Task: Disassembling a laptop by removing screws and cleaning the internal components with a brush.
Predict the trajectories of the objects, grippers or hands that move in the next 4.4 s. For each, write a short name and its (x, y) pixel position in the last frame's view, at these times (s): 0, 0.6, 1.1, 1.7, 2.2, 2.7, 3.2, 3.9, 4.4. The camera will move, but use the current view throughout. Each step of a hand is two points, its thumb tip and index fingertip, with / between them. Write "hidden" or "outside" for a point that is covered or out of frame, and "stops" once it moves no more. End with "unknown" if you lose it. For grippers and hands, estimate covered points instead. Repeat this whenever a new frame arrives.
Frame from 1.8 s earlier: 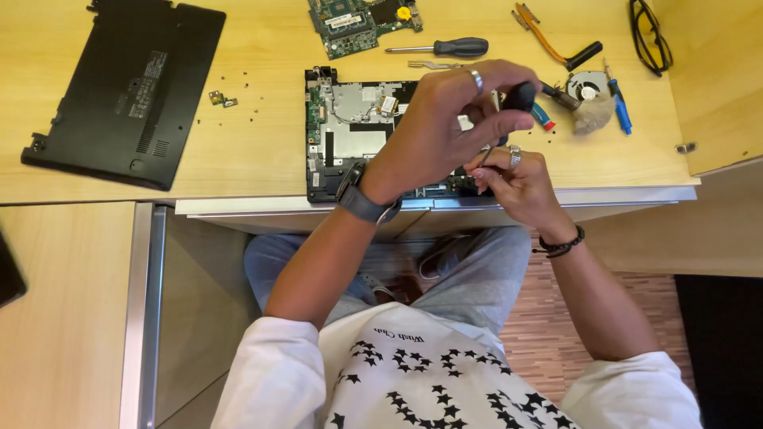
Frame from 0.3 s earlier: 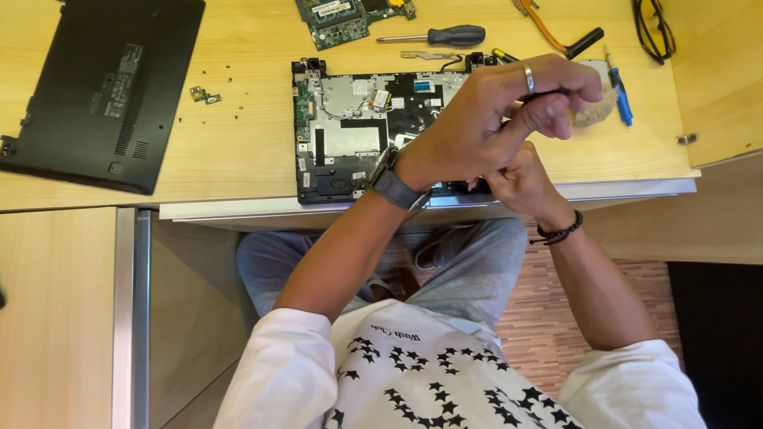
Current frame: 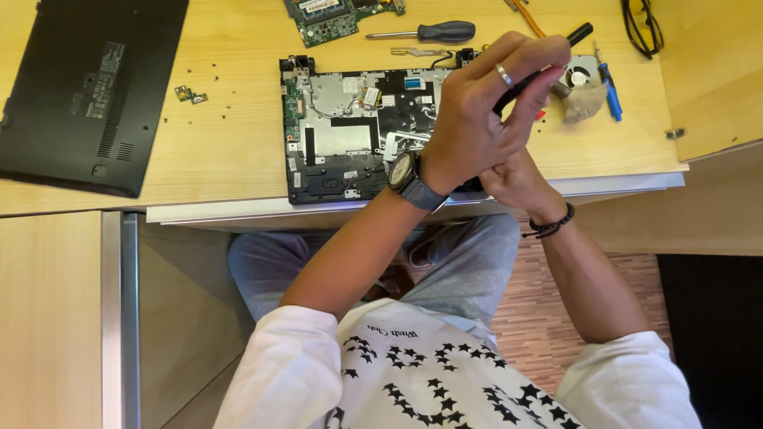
long black-handled screwdriver: (510, 98) (521, 113) (515, 121) (486, 144) (482, 144) (482, 132) (516, 133) (380, 127) (384, 132)
left hand: (557, 73)/(565, 51) (560, 94)/(592, 87) (561, 96)/(592, 75) (441, 171)/(469, 188) (468, 171)/(471, 177) (470, 180)/(467, 176) (477, 181)/(454, 175) (335, 171)/(352, 164) (360, 174)/(368, 171)
right hand: (486, 163)/(502, 174) (491, 182)/(495, 182) (650, 93)/(625, 25) (499, 132)/(543, 136) (480, 137)/(545, 103) (501, 132)/(530, 147) (556, 124)/(569, 128) (410, 110)/(434, 114) (423, 106)/(435, 121)

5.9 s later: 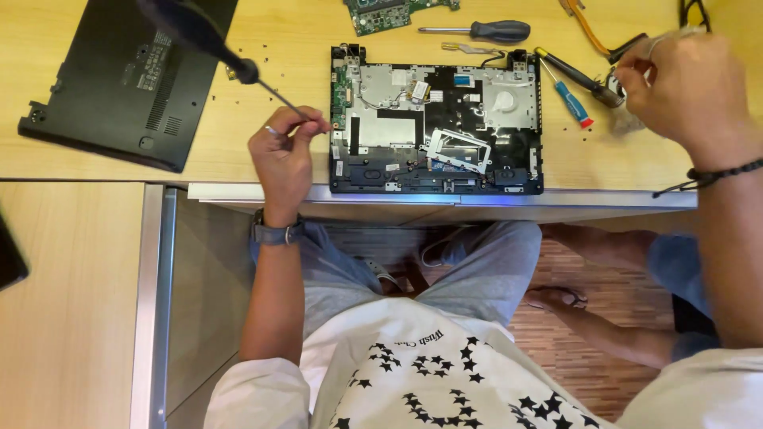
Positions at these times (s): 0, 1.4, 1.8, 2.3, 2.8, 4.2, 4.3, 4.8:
long black-handled screwdriver: (241, 67) (276, 30) (310, 36) (311, 45) (321, 48) (339, 60) stops
small blue screwdriver: hidden (608, 194) (507, 153) (405, 141) (391, 143) (407, 155) (402, 146) (394, 128)
left hand: (314, 117)/(321, 119) (309, 128)/(308, 128) (309, 130)/(310, 126) (309, 125)/(311, 131) (307, 127)/(310, 134) stops
right hand: (626, 66)/(628, 65) (632, 201)/(625, 181) (524, 151)/(525, 139) (407, 135)/(403, 134) (390, 140)/(380, 142) (414, 146)/(396, 159) (414, 146)/(396, 146) (399, 127)/(383, 134)

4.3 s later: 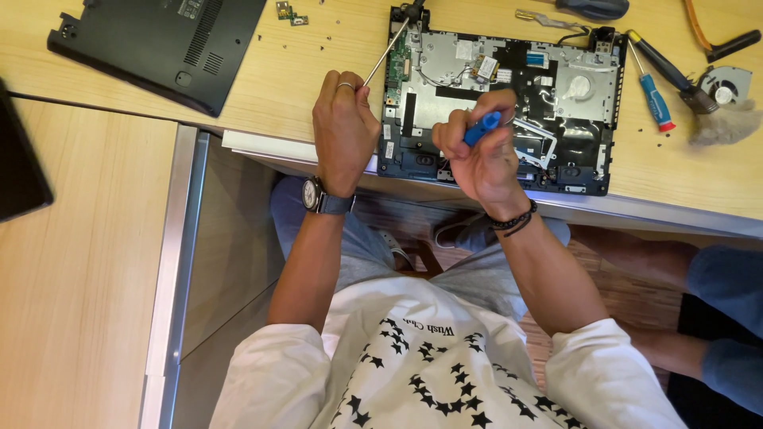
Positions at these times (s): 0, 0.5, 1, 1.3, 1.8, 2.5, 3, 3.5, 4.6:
long black-handled screwdriver: (411, 13) (409, 15) (408, 16) (410, 15) (410, 13) (365, 8) (360, 57) (426, 85) (418, 129)
small blue screwdriver: (478, 130) (479, 108) (428, 121) (406, 116) (406, 119) (635, 64) (665, 104) hidden (655, 131)
left hand: (358, 93)/(363, 96) (358, 92)/(361, 98) (359, 92)/(361, 97) (359, 93)/(361, 97) (359, 94)/(362, 97) (345, 89)/(353, 88) (395, 134)/(390, 152) (400, 145)/(405, 159) (384, 174)/(396, 141)
right hand: (495, 132)/(471, 129) (487, 108)/(466, 114) (440, 116)/(414, 123) (414, 115)/(413, 112) (415, 125)/(406, 116) (644, 54)/(646, 44) (670, 113)/(671, 99) (657, 73)/(692, 12) (457, 57)/(425, 88)

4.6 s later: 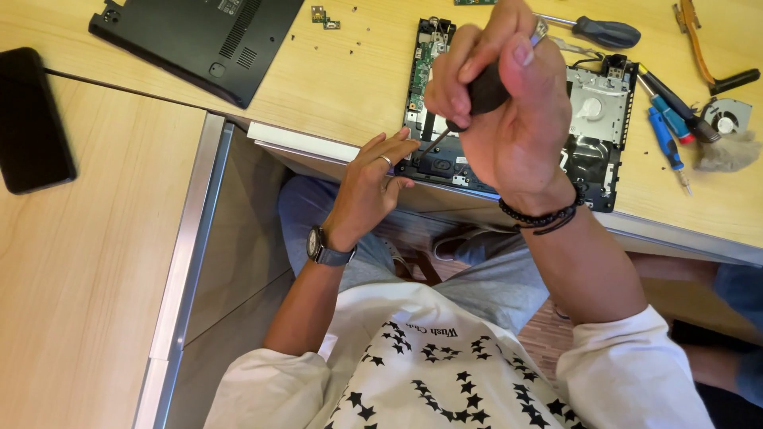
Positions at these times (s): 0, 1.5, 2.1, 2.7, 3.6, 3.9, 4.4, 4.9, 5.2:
long black-handled screwdriver: (463, 117) (456, 96) (469, 93) (472, 90) (467, 87) (471, 88) (513, 79) (726, 185) (686, 171)
left hand: (400, 174)/(416, 143) (419, 176)/(417, 154) (414, 161)/(416, 158) (411, 161)/(419, 157) (412, 163)/(416, 156) (411, 163)/(414, 158) (414, 163)/(424, 151) (412, 163)/(421, 158) (418, 162)/(420, 158)
right hand: (510, 51)/(470, 82) (531, 50)/(462, 43) (535, 44)/(487, 39) (498, 69)/(488, 44) (504, 70)/(450, 72) (518, 57)/(452, 74) (563, 52)/(528, 48) outside (727, 171)/(695, 160)

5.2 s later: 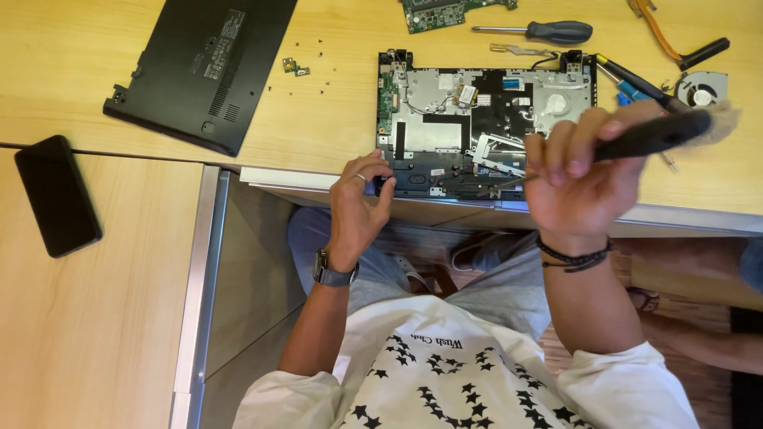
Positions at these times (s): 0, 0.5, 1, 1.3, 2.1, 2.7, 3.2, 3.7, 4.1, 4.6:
long black-handled screwdriver: (602, 150) (404, 113) (410, 112) (406, 122) (406, 131) hidden hidden (391, 155) stops
left hand: (390, 178)/(391, 174) (395, 164)/(398, 151) (399, 161)/(403, 154) (402, 165)/(402, 158) (394, 167)/(403, 165) (400, 163)/(399, 168) (398, 167)/(395, 171) (406, 167)/(394, 171) (404, 170)/(393, 162) (407, 169)/(394, 174)
right hand: (637, 144)/(608, 139) (424, 91)/(389, 98) (434, 91)/(394, 95) (410, 143)/(397, 84) (419, 130)/(407, 93) (394, 157)/(427, 118) (376, 147)/(426, 126) (373, 123)/(422, 108) (344, 151)/(360, 72) (368, 111)/(392, 78)

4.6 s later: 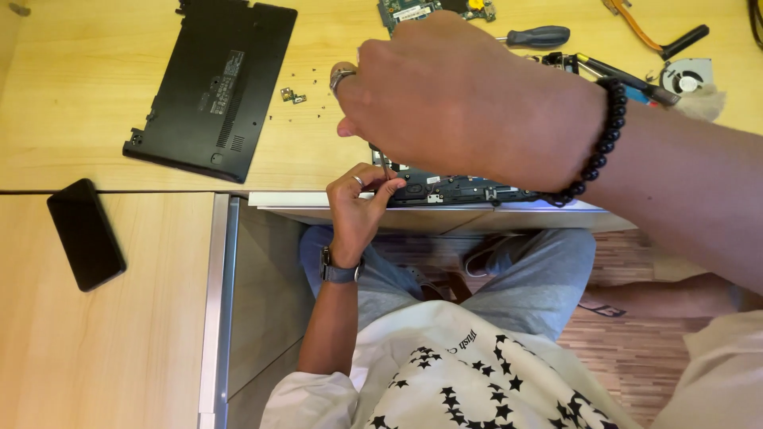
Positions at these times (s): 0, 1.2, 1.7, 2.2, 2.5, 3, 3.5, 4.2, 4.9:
long black-handled screwdriver: (384, 162) (420, 159) (591, 217) (615, 214) (534, 186) (523, 167) (466, 152) (443, 167) (444, 170)
left hand: (403, 178)/(391, 183) (394, 192)/(393, 188) (358, 170)/(363, 165) (406, 195)/(399, 168) (421, 205)/(416, 183) (423, 202)/(419, 183) (449, 190)/(453, 185) (432, 183)/(437, 191) (443, 185)/(440, 188)
right hand: (355, 126)/(375, 94) (464, 167)/(475, 173) (641, 227)/(650, 211) (684, 230)/(696, 211) (574, 180)/(595, 150) (555, 156)/(575, 116) (486, 140)/(526, 140) (443, 149)/(448, 137) (444, 150)/(460, 140)

